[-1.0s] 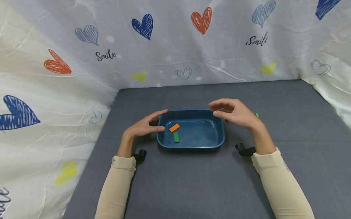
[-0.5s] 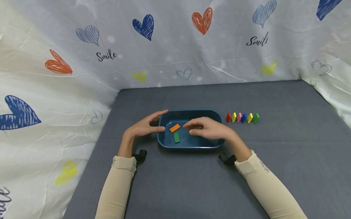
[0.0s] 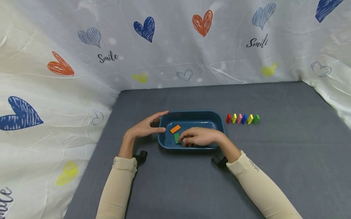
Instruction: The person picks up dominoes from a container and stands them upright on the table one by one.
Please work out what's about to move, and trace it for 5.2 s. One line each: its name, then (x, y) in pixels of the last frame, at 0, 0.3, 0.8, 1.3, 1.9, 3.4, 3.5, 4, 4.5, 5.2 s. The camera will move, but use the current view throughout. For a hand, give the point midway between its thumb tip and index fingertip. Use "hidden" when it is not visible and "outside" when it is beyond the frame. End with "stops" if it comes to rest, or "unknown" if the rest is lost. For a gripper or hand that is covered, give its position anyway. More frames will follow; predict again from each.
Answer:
green domino: (177, 139) (177, 139) (177, 139) (183, 138) (183, 139) hidden hidden hidden (185, 146) (187, 146)

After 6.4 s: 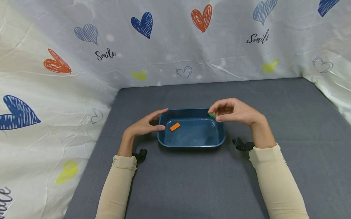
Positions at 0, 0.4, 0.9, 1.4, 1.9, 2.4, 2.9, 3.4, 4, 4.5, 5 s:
green domino: (212, 116) (250, 103) (271, 106) (264, 114) (261, 116) stops
right hand: (212, 117) (248, 102) (269, 104) (263, 114) (260, 116) (260, 115) (263, 107) (230, 102) (188, 121) (177, 129) (172, 132)

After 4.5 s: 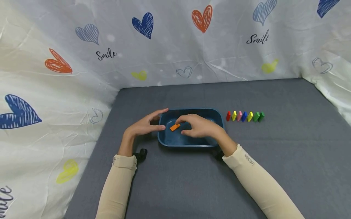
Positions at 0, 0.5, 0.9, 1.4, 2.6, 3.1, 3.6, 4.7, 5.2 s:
orange domino: (175, 127) (174, 128) (180, 128) (180, 128) (185, 143) stops
right hand: (178, 129) (172, 132) (179, 129) (176, 130) (183, 141) stops

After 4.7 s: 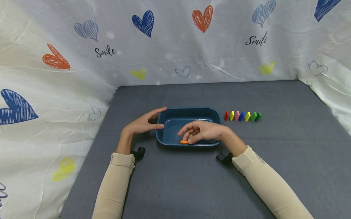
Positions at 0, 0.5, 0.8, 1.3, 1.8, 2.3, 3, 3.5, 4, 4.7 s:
orange domino: (185, 142) (185, 142) (185, 142) (188, 137) (203, 127) (245, 108) (274, 105) (271, 112) (265, 116) (264, 117)
right hand: (183, 139) (183, 141) (183, 142) (187, 139) (202, 128) (243, 106) (273, 102) (270, 111) (265, 115) (263, 117)

